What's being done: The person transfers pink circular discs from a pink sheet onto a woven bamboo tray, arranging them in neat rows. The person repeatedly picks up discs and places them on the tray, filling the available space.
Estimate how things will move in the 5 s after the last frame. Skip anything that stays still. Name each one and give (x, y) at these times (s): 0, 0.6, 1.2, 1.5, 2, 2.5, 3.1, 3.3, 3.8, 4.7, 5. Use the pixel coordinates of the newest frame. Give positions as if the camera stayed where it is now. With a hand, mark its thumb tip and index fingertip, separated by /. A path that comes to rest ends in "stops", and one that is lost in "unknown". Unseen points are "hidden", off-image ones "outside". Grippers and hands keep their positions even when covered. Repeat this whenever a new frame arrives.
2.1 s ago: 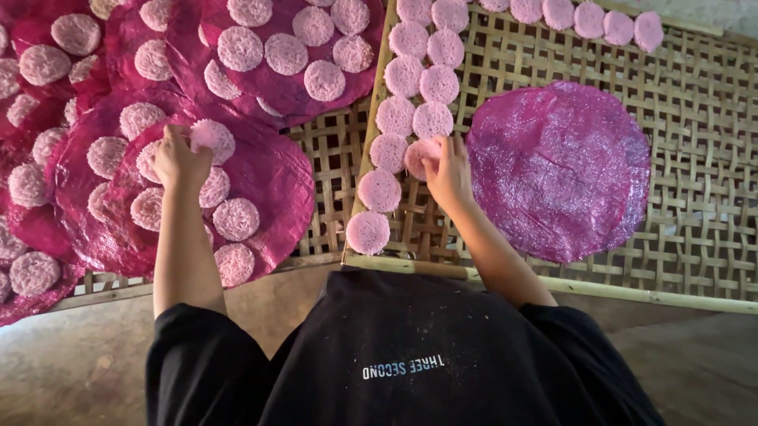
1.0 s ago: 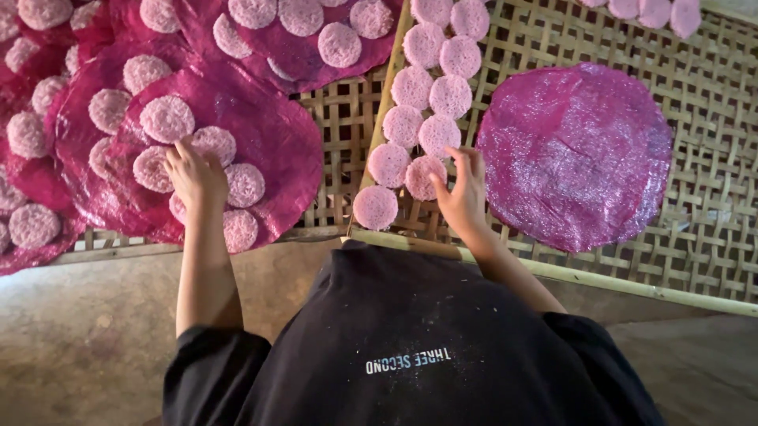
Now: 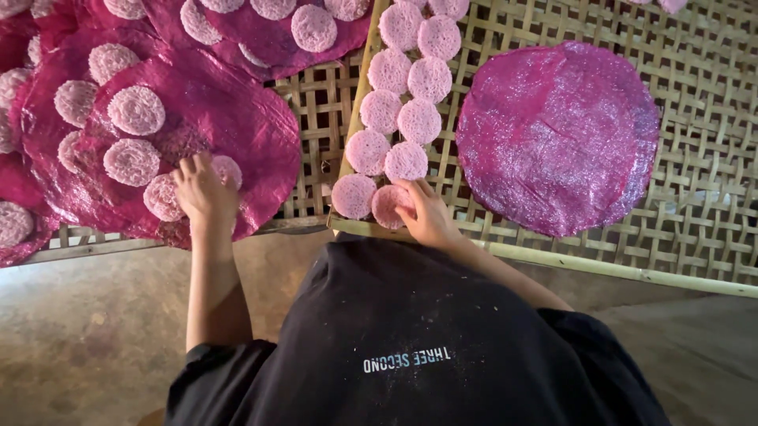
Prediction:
round magenta plastic sheet: (195, 154) (195, 154) (195, 154) (195, 154) (195, 154) (195, 154) (189, 155) (185, 152) (188, 123) (191, 145) (137, 156)
pink disc: (392, 206) (375, 208) stops
pink disc: (221, 174) (373, 113) outside outside outside stops
pink disc: (131, 162) (131, 162) (110, 161) (121, 162) (277, 124) (436, 102) (468, 3) (468, 0) (462, 14) stops
pink disc: (136, 110) (136, 110) (136, 110) (136, 110) (136, 110) (136, 110) (120, 102) (118, 91) (436, 25) outside outside
pink disc: (166, 196) (166, 196) (166, 196) (166, 196) (166, 196) (166, 196) (166, 196) (166, 196) (166, 196) (153, 190) (132, 200)
pink disc: (200, 220) (200, 220) (200, 220) (200, 220) (200, 220) (200, 220) (200, 220) (200, 220) (200, 220) (193, 217) (173, 228)
left hand: (230, 176)/(205, 159) (301, 145)/(291, 113) (99, 143)/(89, 147) (108, 157)/(86, 154) (269, 140)/(268, 139) (124, 131)/(48, 148) (130, 117)/(77, 124) (117, 88)/(71, 84) (366, 75)/(331, 21) (148, 205)/(110, 211) (102, 210)/(101, 212)
right hand: (397, 208)/(397, 181) (386, 103)/(368, 108) outside outside (316, 117)/(304, 128) (452, 100)/(450, 86) (471, 4)/outside outside (452, 21)/(448, 7) (345, 31)/(338, 12) (240, 133)/(238, 123)

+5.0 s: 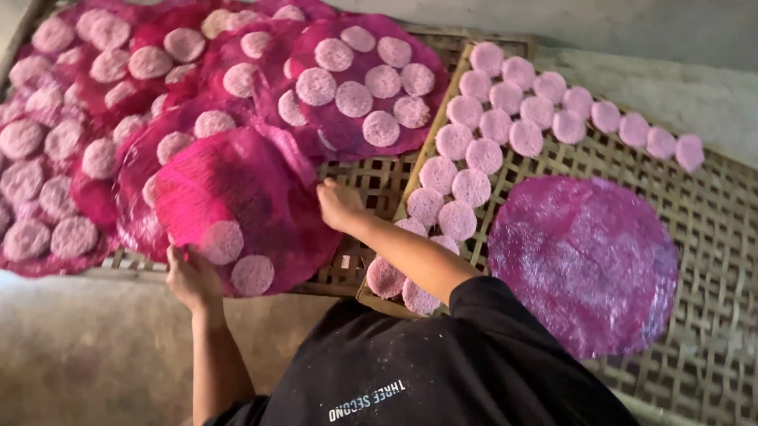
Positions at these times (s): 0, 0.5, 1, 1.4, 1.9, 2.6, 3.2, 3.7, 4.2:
empty round magenta plastic sheet: (583, 265) (583, 265) (573, 265) (677, 306) (705, 322) stops
round magenta plastic sheet: (246, 207) (435, 150) (495, 175) (495, 188) (502, 220) (456, 216) (532, 222) (515, 213) (534, 203)
pink disc: (221, 241) (392, 195) (450, 194) (450, 202) (499, 263) (551, 171) (580, 176) stops
pink disc: (252, 275) (413, 231) (445, 226) (440, 230) (463, 280) (420, 280) (507, 208) (566, 159) (574, 151)
left hand: (188, 244)/(184, 245) (333, 200)/(327, 183) (398, 208)/(390, 197) (401, 231)/(384, 197) (402, 257)/(384, 236) (374, 273)/(369, 262) (417, 266)/(418, 249) (386, 244)/(384, 226) (403, 234)/(403, 220)
right hand: (323, 201)/(324, 192) (512, 148)/(521, 146) (639, 286)/(685, 293) (739, 323)/outside (443, 265)/(443, 236) (536, 167)/(529, 165) (493, 226)/(493, 218) (568, 159)/(568, 153) (561, 153)/(586, 138)

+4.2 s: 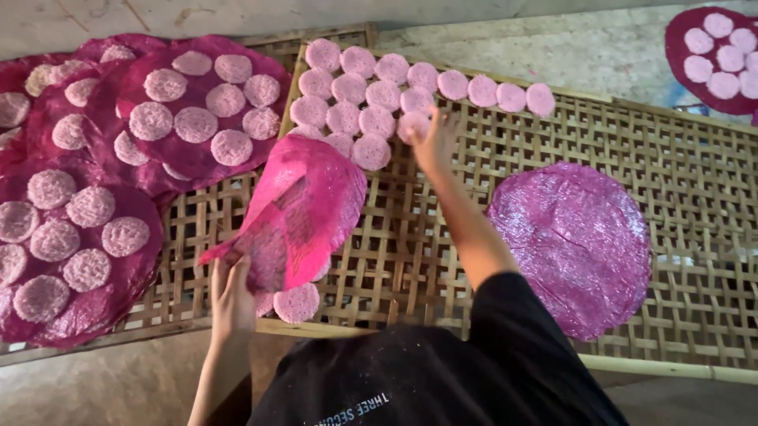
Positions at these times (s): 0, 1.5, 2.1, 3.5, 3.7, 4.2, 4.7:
round magenta plastic sheet: (298, 213) (597, 245) (536, 260) stops
round magenta plastic sheet: (204, 109) (204, 109) (251, 107) (160, 196) stops
pink disc: (261, 123) (261, 123) (315, 117) (234, 217) (306, 223) (372, 183) (372, 186)
pink disc: (262, 90) (262, 90) (306, 87) (200, 198) (200, 198) (211, 193) (303, 216)
pink disc: (233, 67) (233, 67) (274, 64) (164, 165) stops
pink disc: (231, 147) (231, 147) (289, 141) (163, 258) stops
pink disc: (225, 99) (225, 99) (272, 96) (168, 202) stops
pink disc: (192, 63) (192, 63) (223, 61) (132, 146) stops
pink disc: (195, 124) (195, 124) (249, 119) (135, 226) stops
pink disc: (165, 85) (165, 85) (204, 82) (106, 178) stops
pink disc: (150, 121) (150, 121) (202, 118) (84, 219) stops
left hand: (251, 260)/(251, 245) (409, 122)/(402, 110) (216, 150)/(203, 156) (245, 226)/(238, 207) (282, 230)/(275, 204) (202, 194)/(199, 172) (275, 209)/(276, 194)
right hand: (401, 132)/(418, 113) (615, 261)/(620, 253) (392, 236)/(388, 230) (276, 243)/(273, 245) (328, 220)/(315, 205) (376, 173)/(382, 162) (341, 203)/(327, 207)

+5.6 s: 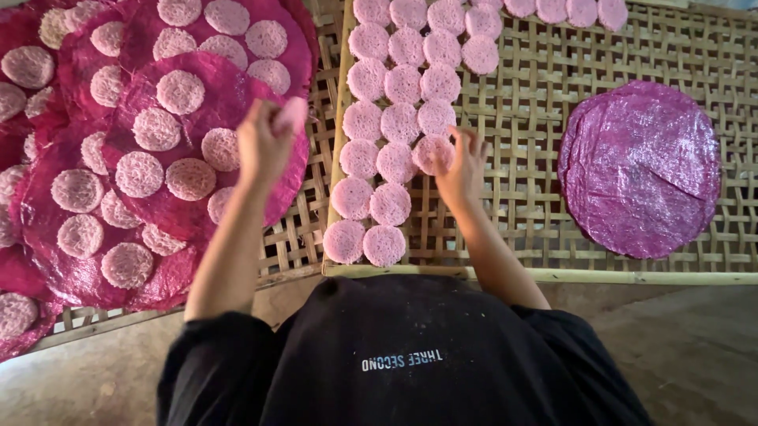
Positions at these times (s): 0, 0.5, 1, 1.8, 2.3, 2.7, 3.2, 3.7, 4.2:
pink disc: (290, 116) (422, 194) (432, 192) (432, 192) (426, 193) (432, 198) (425, 200) (417, 187) (417, 187)
pink disc: (225, 206) (236, 202) (293, 220) (429, 236) (418, 234) stops
left hand: (292, 129)/(287, 120) (250, 195)/(233, 170) (302, 222)/(299, 217) (328, 230)/(321, 217) (422, 266)/(428, 248) (419, 258)/(431, 251) (415, 267)/(421, 259) (214, 162)/(183, 157) (223, 146)/(207, 146)
right hand: (429, 153)/(445, 138) (430, 185)/(429, 171) (419, 206)/(411, 205) (433, 226)/(439, 206) (438, 191)/(449, 178) (440, 184)/(441, 173) (439, 182)/(434, 168) (437, 181)/(427, 167) (328, 171)/(322, 169)

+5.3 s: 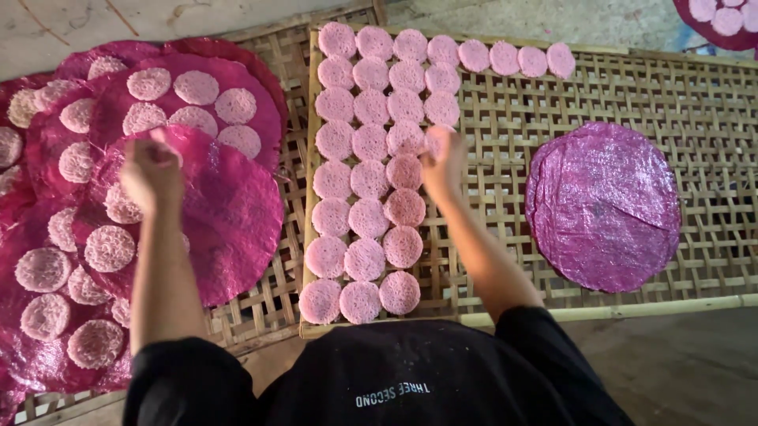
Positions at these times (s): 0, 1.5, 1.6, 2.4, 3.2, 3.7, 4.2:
pink disc: (399, 292) (399, 292) (399, 292) (399, 292) (413, 279) (420, 272) hidden
pink disc: (438, 142) (458, 126) stops
pink disc: (160, 144) (456, 155) stops
pink disc: (124, 202) (124, 202) (124, 202) (427, 221) (447, 226) stops
pink disc: (109, 248) (109, 248) (109, 248) (109, 248) (396, 257) (459, 264) (455, 277)
left hand: (165, 145)/(166, 149) (174, 176)/(148, 165) (144, 187)/(124, 183) (240, 216)/(224, 192) (387, 270)/(390, 244) (419, 285)/(428, 264) (438, 280)/(436, 256)
right hand: (421, 148)/(426, 130) (447, 183)/(452, 160) (452, 181)/(459, 159) (435, 213)/(435, 193) (424, 238)/(400, 249) (451, 277)/(455, 271) (461, 272)/(466, 266)

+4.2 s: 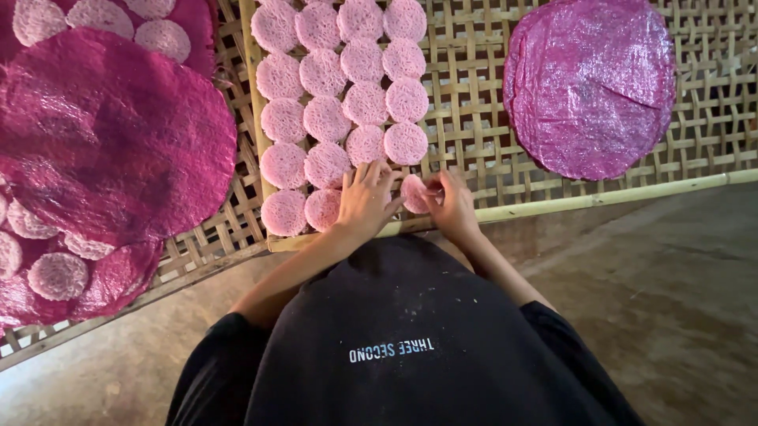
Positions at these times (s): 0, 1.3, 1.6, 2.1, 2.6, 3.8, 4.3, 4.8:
round magenta plastic sheet: (118, 136) (118, 136) (108, 121) outside (553, 82) (546, 93) stops
round magenta plastic sheet: (107, 14) (107, 14) (107, 14) (107, 14) (107, 14) (92, 101) (75, 110) (275, 143)
pink disc: (416, 194) (377, 189) (377, 189) (377, 189) (377, 189) hidden hidden hidden
pink disc: outside outside outside outside hidden (4, 61) (5, 65) (234, 77)
pink disc: outside outside outside outside outside (61, 48) (61, 56) (302, 92)
pink disc: outside outside outside outside outside (138, 59) (128, 61) (341, 123)
pink disc: (39, 21) (39, 21) (39, 21) (39, 21) (39, 21) (21, 112) (20, 111) (225, 128)
pink disc: (100, 19) (100, 19) (100, 19) (100, 19) (100, 19) (88, 102) (92, 110) (281, 142)
pink disc: (162, 40) (162, 40) (162, 40) (162, 40) (162, 40) (154, 105) (146, 112) (327, 166)
pink disc: hidden hidden hidden (18, 63) (18, 63) (42, 152) (51, 159) (233, 184)
pink disc: hidden hidden hidden (91, 73) (91, 73) (115, 150) (125, 161) (292, 201)
left hand: (399, 199)/(396, 174) (174, 228)/(150, 217) (168, 257)/(153, 247) (164, 220)/(157, 212) (189, 173)/(182, 162) (45, 174)/outside (7, 162)/outside (205, 145)/(190, 118)
right hand: (424, 191)/(429, 184) (220, 121)/(212, 106) (187, 79)/(190, 55) outside (617, 107)/(644, 102) (196, 67)/(191, 56) (161, 51)/(160, 36) (355, 121)/(350, 95)

